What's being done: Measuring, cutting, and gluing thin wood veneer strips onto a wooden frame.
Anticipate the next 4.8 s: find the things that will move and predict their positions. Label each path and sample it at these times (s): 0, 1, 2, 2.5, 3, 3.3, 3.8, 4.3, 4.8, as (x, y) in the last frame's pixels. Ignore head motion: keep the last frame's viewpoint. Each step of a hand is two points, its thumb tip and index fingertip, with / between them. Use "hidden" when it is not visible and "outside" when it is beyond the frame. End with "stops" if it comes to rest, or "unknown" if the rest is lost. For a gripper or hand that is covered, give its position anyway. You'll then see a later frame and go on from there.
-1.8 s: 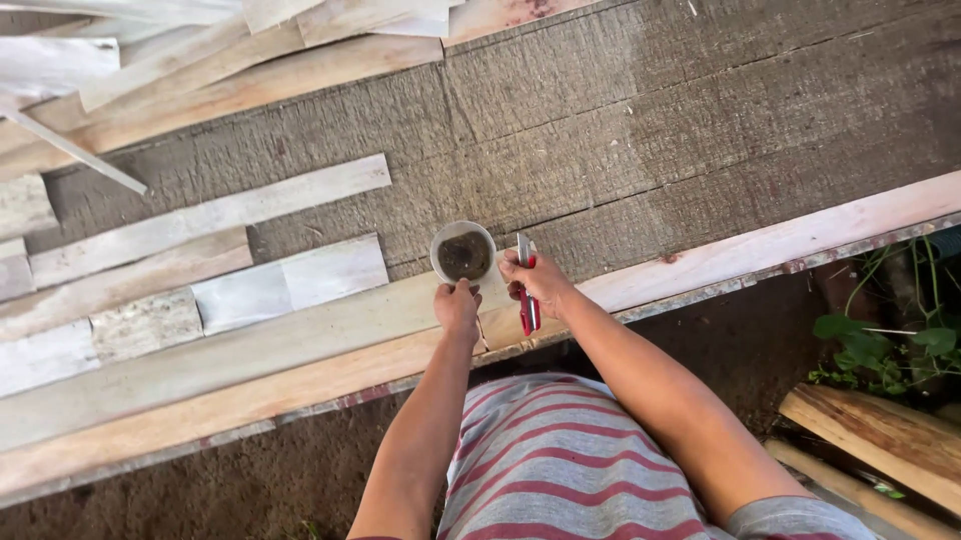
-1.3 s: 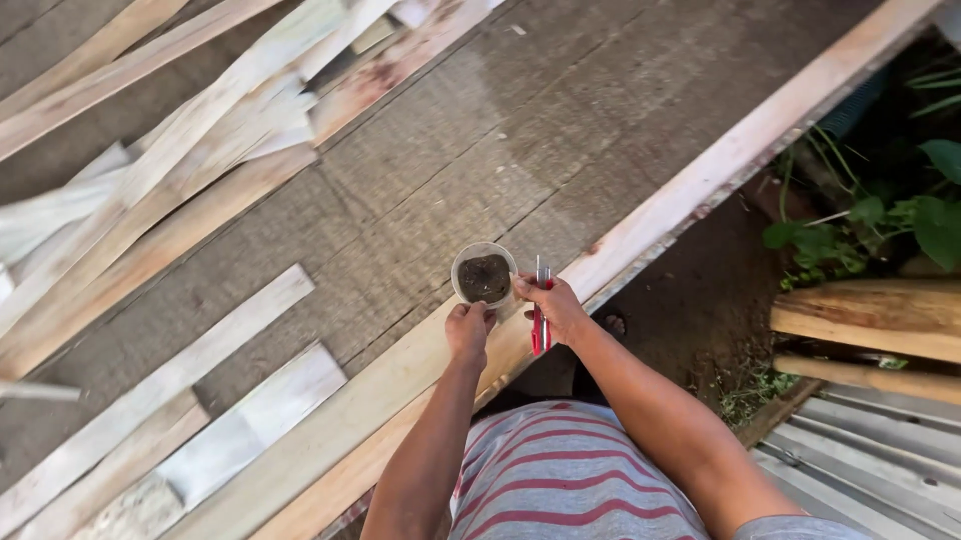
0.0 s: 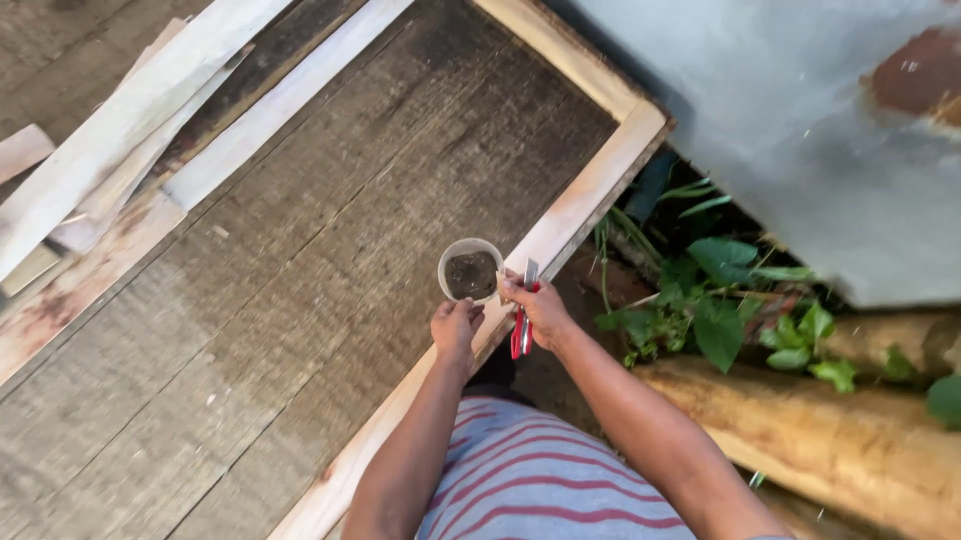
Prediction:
clear plastic cup: (470, 272) (537, 155) (553, 115) stops
red utility knife: (524, 312) (594, 168) (618, 109) (613, 127) (614, 129) (608, 127) (606, 121) (607, 117) (657, 114)
short strip of brown paper tape: (505, 282) (570, 153) (591, 100) (572, 122) (573, 114) (568, 113) (575, 112) (577, 113) (627, 97)
left hand: (472, 297)/(469, 303) (539, 186)/(538, 191) (581, 92)/(575, 103) (549, 111)/(548, 114) (557, 106)/(553, 109) (551, 105)/(546, 107) (607, 123)/(575, 98) (602, 132)/(573, 103) (642, 109)/(602, 78)
right hand: (497, 283)/(506, 284) (566, 148)/(572, 148) (590, 103)/(587, 102) (587, 127)/(586, 124) (583, 113)/(589, 121) (583, 119)/(589, 122) (590, 114)/(594, 125) (590, 113)/(595, 123) (637, 100)/(640, 107)

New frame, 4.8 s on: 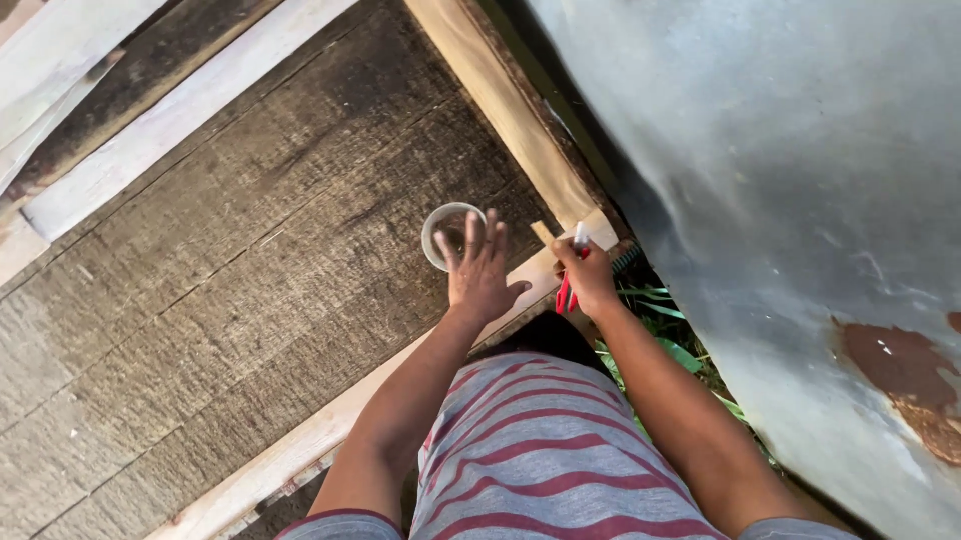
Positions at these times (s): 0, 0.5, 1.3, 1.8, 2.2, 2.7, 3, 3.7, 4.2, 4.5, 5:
red utility knife: (572, 270) (611, 259) (610, 253) (608, 260) (614, 257) (609, 259) (600, 264) (598, 265) (601, 270) (604, 269) (637, 224)
short strip of brown paper tape: (545, 237) (594, 212) (589, 216) (594, 219) (596, 218) (596, 216) (593, 221) (586, 222) (588, 225) (588, 222) (580, 215)
left hand: (532, 286)/(503, 225) (575, 276)/(570, 220) (575, 280)/(570, 223) (576, 262)/(576, 207) (580, 264)/(590, 210) (578, 267)/(587, 203) (571, 267)/(586, 209) (568, 262)/(584, 211) (565, 278)/(587, 223) (568, 281)/(587, 223) (577, 279)/(590, 225)
right hand: (553, 246)/(558, 252) (598, 223)/(605, 233) (594, 225)/(599, 232) (597, 230)/(604, 234) (600, 227)/(606, 233) (594, 228)/(599, 233) (588, 232)/(592, 237) (583, 236)/(585, 244) (582, 243)/(585, 246) (584, 243)/(587, 248) (589, 218)/(596, 218)

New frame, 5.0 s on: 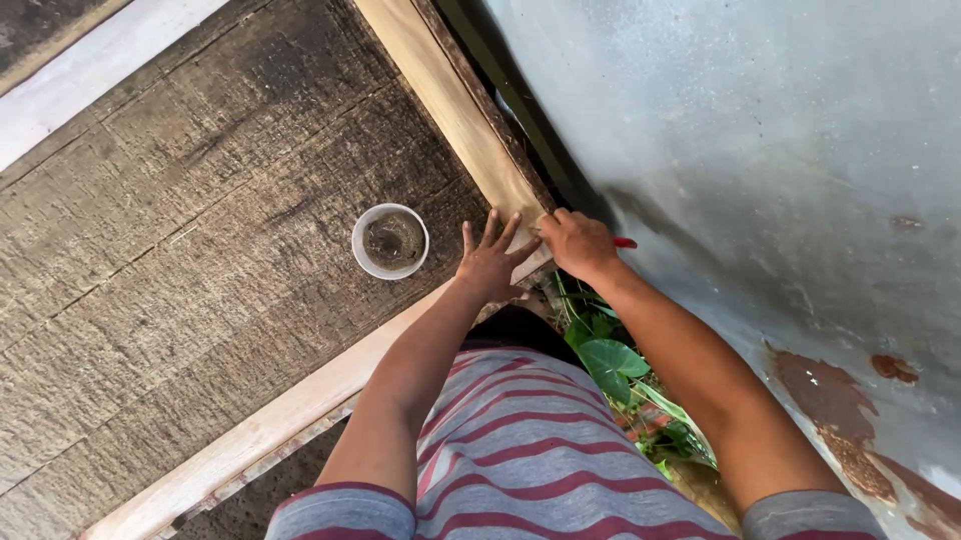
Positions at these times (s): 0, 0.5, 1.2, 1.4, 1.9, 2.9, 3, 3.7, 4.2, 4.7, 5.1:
red utility knife: (589, 239) (607, 238) (554, 287) (558, 283) (554, 279) (562, 294) (568, 294) (529, 288) (464, 299) (461, 280) (450, 287)
short strip of brown paper tape: (530, 226) (536, 228) (542, 244) (542, 245) (542, 246) (552, 261) (557, 262) (502, 261) (427, 282) (409, 251) (416, 247)
left hand: (524, 296)/(540, 239) (528, 295)/(541, 241) (519, 291)/(532, 231) (518, 291)/(532, 231) (521, 292)/(533, 232) (543, 286)/(545, 222) (543, 294)/(546, 229) (493, 258)/(488, 248) (417, 278)/(409, 276) (401, 244)/(401, 243) (408, 238)/(406, 235)
right hand: (540, 231)/(548, 229) (563, 237)/(567, 233) (530, 266)/(540, 269) (538, 262)/(555, 258) (536, 260)/(545, 260) (544, 274)/(558, 266) (550, 273)/(564, 267) (501, 272)/(516, 257) (432, 288)/(447, 270) (435, 267)/(443, 254) (441, 294)/(428, 249)

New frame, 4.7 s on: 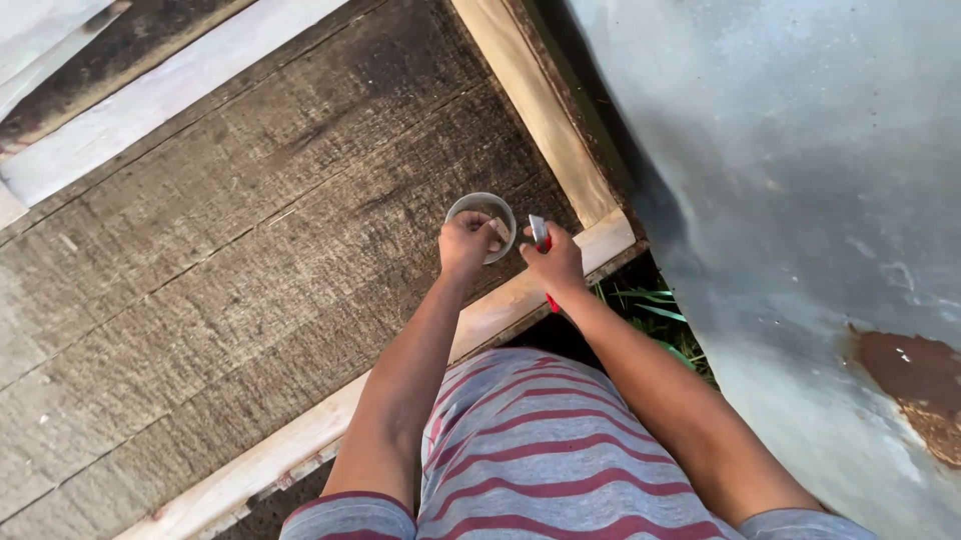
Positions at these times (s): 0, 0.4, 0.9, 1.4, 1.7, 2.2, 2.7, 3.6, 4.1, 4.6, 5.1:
red utility knife: (545, 261) (536, 266) (548, 274) (527, 265) (565, 269) (623, 274) (642, 249) (645, 238) (646, 229) (645, 219) (643, 241)
short strip of brown paper tape: (500, 231) (501, 230) (497, 225) (487, 212) (530, 214) (601, 236) (608, 221) stops
left hand: (493, 224)/(492, 223) (494, 221)/(491, 218) (488, 220)/(488, 221) (477, 205)/(471, 206) (516, 209)/(514, 213) (592, 227)/(588, 229) (588, 224)/(594, 208) (602, 243)/(611, 209) stops
right hand: (521, 248)/(528, 236) (527, 274)/(517, 229) (523, 279)/(493, 229) (519, 277)/(502, 244) (548, 231)/(552, 227) (607, 244)/(612, 249) (625, 227)/(626, 233) (635, 218)/(634, 230) (635, 221)/(637, 230) (616, 213)/(634, 220) (625, 219)/(637, 223)

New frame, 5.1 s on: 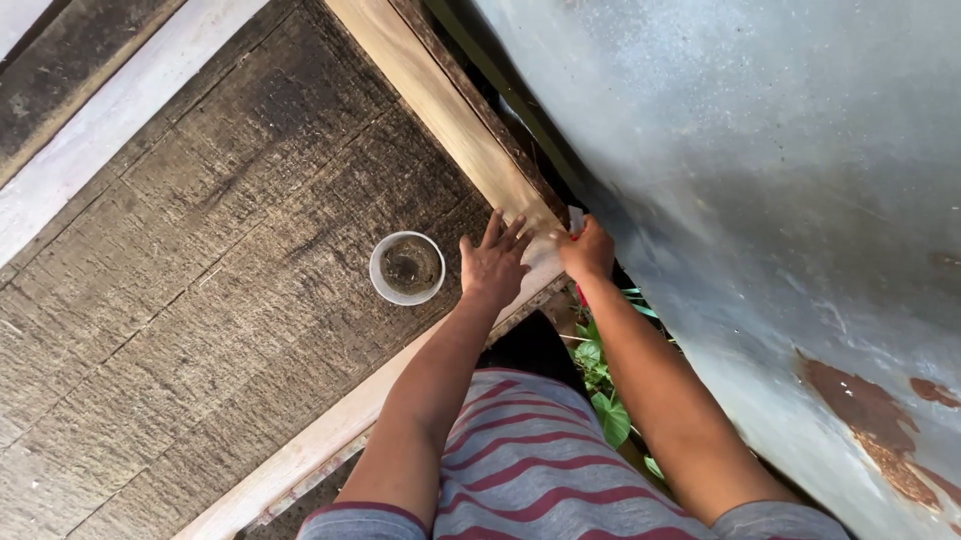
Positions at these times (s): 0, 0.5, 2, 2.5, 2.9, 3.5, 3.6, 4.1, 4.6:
clear plastic cup: (407, 268) (407, 268) (407, 268) (407, 268) (407, 268) (402, 262) (404, 261) (400, 263) (324, 335)
red utility knife: (578, 252) (578, 236) (576, 253) (579, 255) (560, 252) (484, 281) (505, 273) (564, 247) (408, 333)
left hand: (527, 269)/(530, 232) (527, 270)/(528, 232) (520, 267)/(530, 224) (516, 265)/(520, 221) (458, 262)/(452, 243) (385, 293)/(376, 282) (388, 291)/(377, 281) (387, 292)/(378, 285) (331, 361)/(322, 352)
right hand: (556, 231)/(571, 232) (553, 234)/(573, 241) (543, 225)/(575, 228) (551, 224)/(571, 222) (542, 222)/(552, 222) (443, 268)/(445, 246) (470, 255)/(476, 245) (532, 228)/(548, 219) (366, 343)/(347, 305)

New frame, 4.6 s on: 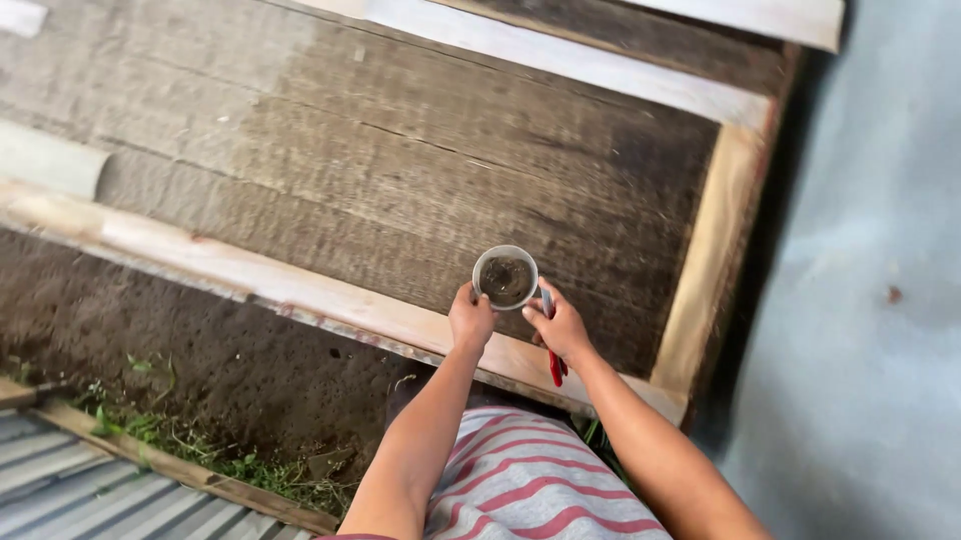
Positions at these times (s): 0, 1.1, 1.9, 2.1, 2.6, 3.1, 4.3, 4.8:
clear plastic cup: (505, 278) (293, 223) (171, 187) (171, 187) hidden hidden hidden hidden
red utility knife: (551, 339) (322, 269) (86, 212) outside outside outside outside outside
left hand: (483, 294)/(477, 283) (196, 294)/(208, 289) outside/(17, 197) outside/(3, 181) outside outside outside outside
right hand: (526, 313)/(538, 281) (304, 245)/(320, 235) (70, 168)/(78, 187) outside outside outside outside outside

